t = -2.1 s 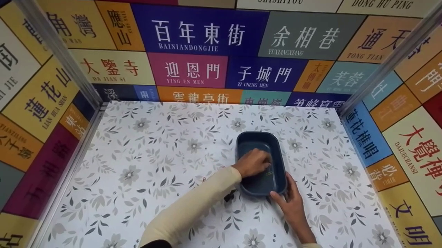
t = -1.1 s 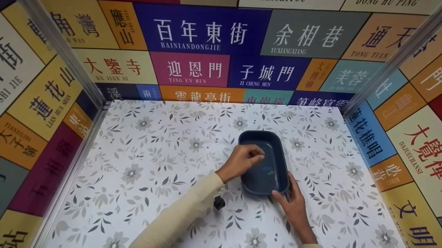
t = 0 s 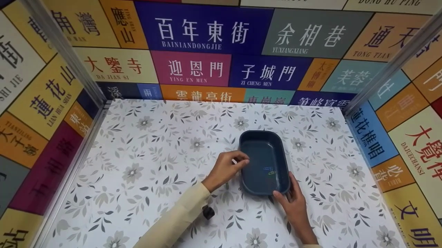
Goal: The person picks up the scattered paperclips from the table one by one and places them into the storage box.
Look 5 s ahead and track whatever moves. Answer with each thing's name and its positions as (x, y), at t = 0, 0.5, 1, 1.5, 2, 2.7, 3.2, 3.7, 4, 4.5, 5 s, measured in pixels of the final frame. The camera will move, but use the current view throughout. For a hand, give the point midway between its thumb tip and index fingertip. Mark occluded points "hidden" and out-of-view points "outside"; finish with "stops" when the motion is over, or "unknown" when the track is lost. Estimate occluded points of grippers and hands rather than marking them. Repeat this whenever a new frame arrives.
left hand: (253, 157) (247, 161) (240, 165) (232, 168) (225, 169) (219, 171) (216, 174) (217, 179) stops

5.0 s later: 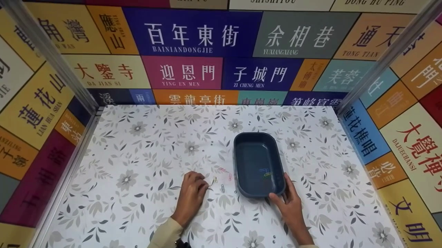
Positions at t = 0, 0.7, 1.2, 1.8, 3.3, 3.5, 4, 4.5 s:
white paperclip: (210, 188) hidden hidden hidden (227, 158) (235, 159) (245, 159) (251, 157)
left hand: (212, 182) (211, 180) (209, 177) (212, 171) (232, 155) (237, 155) (247, 154) (253, 153)

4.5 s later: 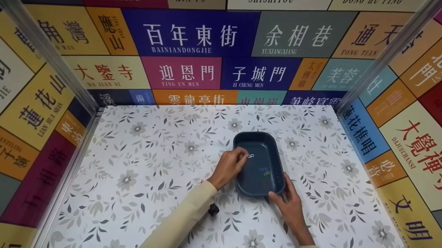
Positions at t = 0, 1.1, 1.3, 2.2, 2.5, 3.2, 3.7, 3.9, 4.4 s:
white paperclip: (251, 156) (265, 156) (268, 159) (273, 167) (275, 170) (267, 171) (262, 172) stops
left hand: (252, 152) (267, 152) (269, 153) (275, 161) (276, 164) (277, 162) (269, 159) (267, 159) (261, 162)

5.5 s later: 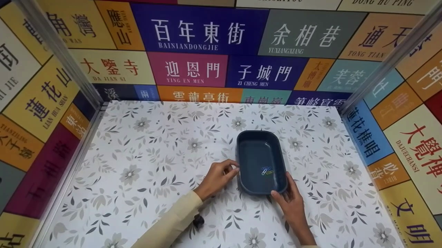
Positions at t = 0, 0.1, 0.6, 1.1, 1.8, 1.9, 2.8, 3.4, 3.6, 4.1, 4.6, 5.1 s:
left hand: (244, 164) (243, 165) (235, 167) (227, 168) (214, 168) (212, 170) (208, 178) stops

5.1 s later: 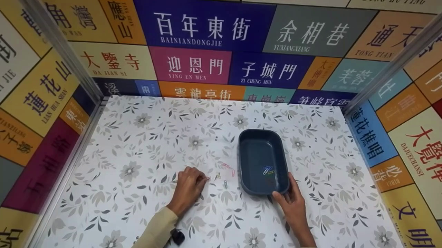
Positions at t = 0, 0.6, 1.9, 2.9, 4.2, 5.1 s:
red paperclip: (208, 178) (212, 175) (229, 167) (247, 164) (267, 165) (276, 165)
left hand: (211, 176) (215, 173) (230, 165) (249, 161) (269, 161) (278, 161)

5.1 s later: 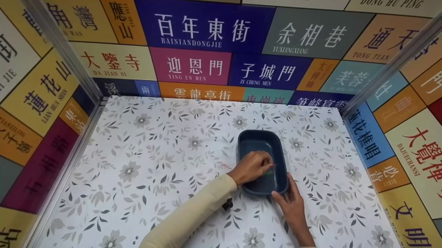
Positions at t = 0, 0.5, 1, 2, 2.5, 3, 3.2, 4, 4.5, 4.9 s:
red paperclip: (275, 165) (279, 166) (279, 169) (272, 171) (268, 172) stops
left hand: (277, 161) (280, 161) (281, 164) (279, 163) (273, 162) (262, 160) (258, 159) (240, 163) (232, 166) (229, 168)

